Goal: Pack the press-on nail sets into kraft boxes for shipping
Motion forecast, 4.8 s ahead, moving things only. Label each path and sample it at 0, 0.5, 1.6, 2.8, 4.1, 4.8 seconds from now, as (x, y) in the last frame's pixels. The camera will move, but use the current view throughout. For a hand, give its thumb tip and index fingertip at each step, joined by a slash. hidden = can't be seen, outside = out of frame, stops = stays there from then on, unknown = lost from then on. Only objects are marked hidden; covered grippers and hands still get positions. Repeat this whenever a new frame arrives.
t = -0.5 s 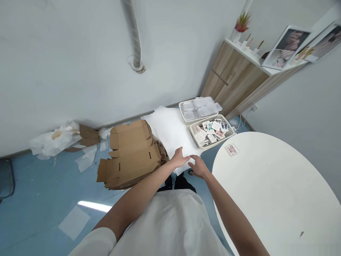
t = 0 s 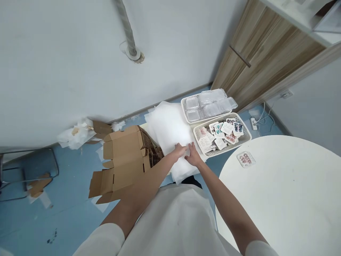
white foam wrapping sheet: (174, 137) (175, 135) (177, 143) (237, 241) (257, 226) (261, 221)
right hand: (186, 157)/(189, 144) (182, 162)/(177, 147) (186, 146)/(180, 141) outside (249, 251)/(264, 243) (260, 244)/(278, 240)

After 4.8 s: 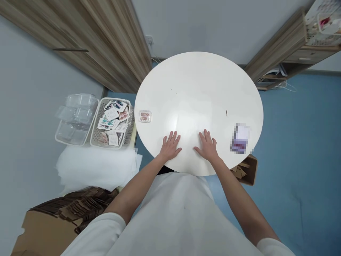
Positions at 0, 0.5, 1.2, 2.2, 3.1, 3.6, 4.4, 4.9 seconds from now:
clear plastic case of pink press-on nails: (145, 116) (145, 116) (163, 126) (191, 148) stops
white foam wrapping sheet: (188, 135) (189, 137) (189, 137) (189, 137) (191, 136) (193, 133) (193, 128) (192, 129)
left hand: (180, 149)/(180, 137) (140, 126)/(135, 117) (156, 133)/(157, 124) (184, 157)/(185, 147) (179, 163)/(180, 160) (177, 153)/(179, 153) (179, 149)/(186, 149) (185, 155)/(189, 149)
right hand: (194, 148)/(198, 134) (146, 126)/(153, 119) (162, 135)/(167, 126) (194, 161)/(194, 151) (194, 162)/(192, 163) (203, 160)/(200, 159) (201, 153)/(194, 151) (193, 157)/(193, 151)

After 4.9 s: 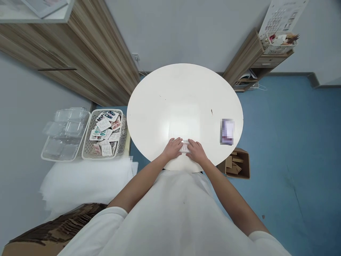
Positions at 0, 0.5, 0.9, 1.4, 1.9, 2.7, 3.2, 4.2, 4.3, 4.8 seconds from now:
white foam wrapping sheet: (184, 129) (182, 141) (182, 136) (181, 137) (181, 138) (182, 143) (181, 139) stops
left hand: (181, 154)/(183, 148) (177, 167)/(177, 161) (177, 154)/(177, 152) (170, 146)/(170, 148) (169, 147)/(169, 142) (178, 161)/(180, 154) (170, 145)/(166, 148) (181, 157)/(184, 146) (181, 157)/(184, 146) (183, 159)/(186, 147)
right hand: (188, 154)/(187, 150) (184, 168)/(184, 161) (185, 154)/(186, 153) (190, 146)/(187, 143) (193, 145)/(192, 140) (187, 162)/(185, 157) (189, 143)/(187, 142) (190, 150)/(194, 144) (188, 149)/(193, 143) (193, 148)/(193, 146)

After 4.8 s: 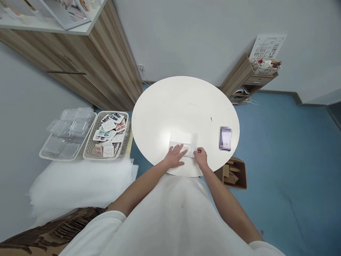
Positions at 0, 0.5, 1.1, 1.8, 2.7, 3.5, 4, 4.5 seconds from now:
white foam wrapping sheet: (183, 146) (181, 143) (174, 147) (180, 144) (179, 145) (179, 149) (180, 152) (181, 152)
left hand: (184, 163)/(187, 151) (182, 164)/(186, 153) (168, 156)/(160, 149) (180, 153)/(181, 154) (179, 158)/(182, 151) (175, 162)/(179, 152) (178, 157)/(178, 155) (177, 154)/(174, 151)
right hand: (194, 152)/(194, 150) (190, 155)/(190, 146) (181, 159)/(181, 147) (181, 159)/(179, 148) (183, 153)/(183, 146) (180, 163)/(179, 151) (183, 155)/(181, 156) (186, 153)/(184, 145)

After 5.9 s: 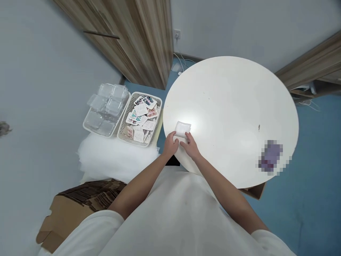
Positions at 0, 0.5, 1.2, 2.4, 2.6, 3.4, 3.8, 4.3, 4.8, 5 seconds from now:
white foam wrapping sheet: (183, 129) (175, 117) stops
flat kraft box blank: (67, 224) (67, 224) (67, 224) (67, 224) (67, 224) (80, 235) (72, 246) (65, 254) (89, 225) (101, 221)
left hand: (176, 139)/(176, 131) (170, 129)/(170, 119) (171, 131)/(166, 120) (159, 189)/(158, 181) (137, 222)/(136, 210) outside/(102, 244) outside/(97, 254) outside outside outside
right hand: (181, 143)/(186, 132) (173, 127)/(179, 118) (180, 129)/(184, 120) (169, 183)/(166, 175) (144, 202)/(141, 192) (101, 212)/(103, 208) outside/(93, 243) outside/(81, 223) (105, 222)/(100, 206) (122, 219)/(113, 201)

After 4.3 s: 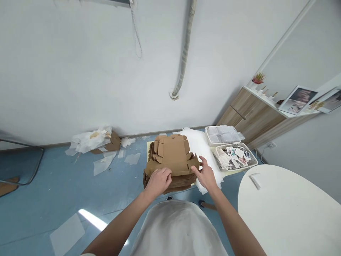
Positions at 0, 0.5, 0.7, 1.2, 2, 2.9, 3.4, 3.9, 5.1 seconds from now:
flat kraft box blank: (173, 158) (186, 163) (202, 169) (285, 231) outside (278, 251) (274, 246) (278, 248) (269, 243)
left hand: (168, 176)/(171, 177) (184, 177)/(182, 168) (187, 164)/(178, 149) (256, 217)/(253, 212) (271, 231)/(270, 229) (260, 249)/(277, 246) (267, 240)/(287, 238) (265, 239)/(285, 238) (257, 221)/(256, 220)
right hand: (193, 166)/(198, 158) (211, 172)/(210, 163) (231, 182)/(230, 170) outside outside outside outside outside outside

